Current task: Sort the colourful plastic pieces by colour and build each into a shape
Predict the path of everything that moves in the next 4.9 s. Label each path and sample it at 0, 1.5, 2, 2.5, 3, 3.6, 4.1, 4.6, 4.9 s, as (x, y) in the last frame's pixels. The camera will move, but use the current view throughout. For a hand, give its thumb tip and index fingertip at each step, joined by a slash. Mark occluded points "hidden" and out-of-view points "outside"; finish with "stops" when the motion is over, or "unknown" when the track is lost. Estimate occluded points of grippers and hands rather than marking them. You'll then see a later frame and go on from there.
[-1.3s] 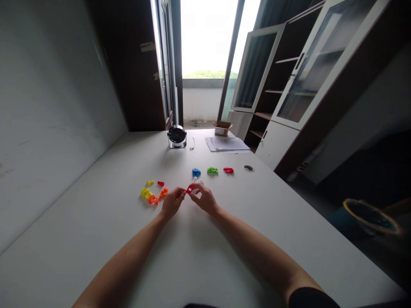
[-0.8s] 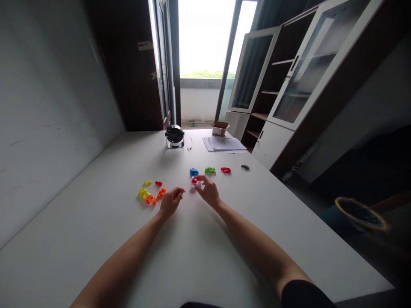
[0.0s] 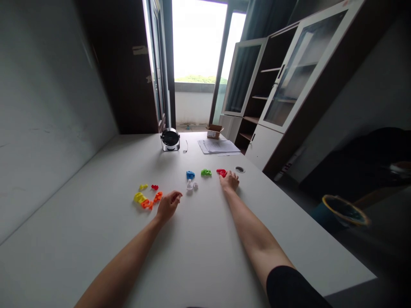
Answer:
red plastic piece: (155, 187) hidden (171, 189) (177, 190) (178, 193) (179, 190) (180, 191) (181, 190) (177, 189)
left hand: (179, 197)/(182, 197) (168, 194)/(170, 192) (173, 190)/(176, 189) (177, 191)/(176, 188) (177, 190)/(177, 192) (176, 193)/(177, 188) (179, 194)/(180, 188) (179, 194)/(181, 189) (177, 192)/(177, 188)
right hand: (222, 176)/(227, 174) (184, 192)/(184, 194) (184, 192)/(183, 193) (183, 193)/(180, 190) (181, 194)/(180, 192) (183, 191)/(181, 190) (184, 190)/(181, 191) (183, 191)/(182, 193) (183, 191)/(181, 189)

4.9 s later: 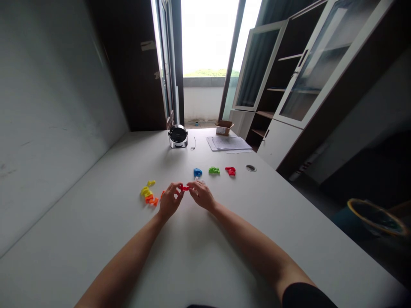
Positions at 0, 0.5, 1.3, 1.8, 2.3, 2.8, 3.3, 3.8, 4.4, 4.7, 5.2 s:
left hand: (183, 191)/(183, 186) (182, 190)/(181, 188) (181, 190)/(184, 186) (181, 190)/(184, 189) (181, 189)/(183, 189) (182, 190)/(184, 189) (183, 190)/(184, 190) (183, 190)/(184, 192) (185, 193)/(186, 194) (181, 192)/(184, 193) (183, 191)/(185, 189)

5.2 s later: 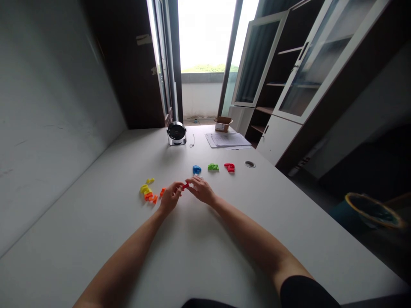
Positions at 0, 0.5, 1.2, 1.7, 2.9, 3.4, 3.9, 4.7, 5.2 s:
red plastic piece: (185, 186) (227, 157) (231, 166) stops
orange plastic piece: (164, 190) (164, 190) (164, 190) (164, 190) (179, 192) (180, 191) (183, 193) (185, 196) (188, 192)
left hand: (182, 188)/(184, 186) (180, 188)/(183, 185) (180, 190)/(184, 186) (180, 190)/(184, 187) (176, 190)/(176, 188) (180, 193)/(179, 192) (180, 195)/(182, 195) (182, 195)/(184, 196) (185, 195)/(187, 192)
right hand: (188, 187)/(185, 182) (229, 159)/(229, 155) (232, 166)/(230, 164) (232, 166)/(230, 163) (189, 199)/(186, 198) (193, 194)/(189, 193) (192, 196)/(187, 191) (191, 197)/(188, 196) (194, 194)/(191, 193)

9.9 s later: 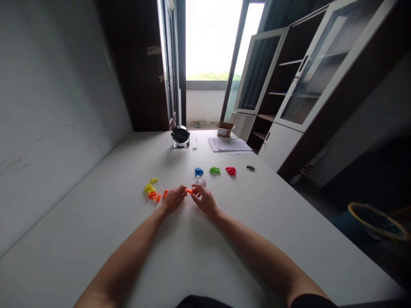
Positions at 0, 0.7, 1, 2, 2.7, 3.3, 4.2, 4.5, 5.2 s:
orange plastic piece: (189, 191) (190, 188) (213, 176) (212, 183) (216, 180) stops
yellow plastic piece: (148, 187) (148, 187) (148, 187) (148, 187) (163, 187) (177, 187) (192, 191) stops
left hand: (186, 191)/(187, 195) (185, 191)/(188, 191) (182, 188)/(184, 187) (168, 185)/(167, 182) (174, 189)/(175, 185) (176, 191)/(177, 184) (188, 193)/(189, 192) (188, 191)/(189, 192) (190, 195)/(191, 189)
right hand: (193, 194)/(191, 187) (195, 192)/(193, 190) (212, 179)/(213, 178) (209, 183)/(208, 183) (202, 188)/(201, 190) (201, 189)/(200, 191) (196, 194)/(193, 191) (195, 195)/(193, 191) (195, 194)/(197, 192)

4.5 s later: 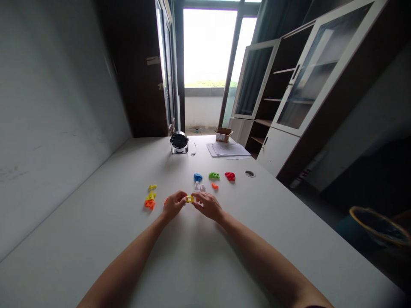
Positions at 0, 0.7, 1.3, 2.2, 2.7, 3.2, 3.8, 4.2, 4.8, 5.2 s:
yellow plastic piece: (189, 199) (192, 198) (192, 196) (194, 197) (227, 184) (236, 187) stops
orange plastic piece: (166, 202) (166, 202) (166, 202) (166, 202) hidden hidden hidden (176, 199) (184, 199) (190, 200)
left hand: (187, 198)/(187, 199) (189, 202)/(190, 196) (188, 198)/(191, 198) (190, 201)/(192, 204) (184, 199)/(187, 200) (170, 197)/(175, 196) (172, 200)/(180, 195) (173, 194)/(175, 195) (182, 199)/(182, 198) (186, 202)/(187, 202)
right hand: (193, 202)/(192, 197) (194, 201)/(195, 199) (194, 199)/(194, 194) (193, 202)/(194, 197) (228, 187)/(226, 180) (241, 188)/(237, 186) (236, 185)/(234, 183) (215, 185)/(213, 186) (197, 203)/(196, 206) (196, 204)/(193, 200)

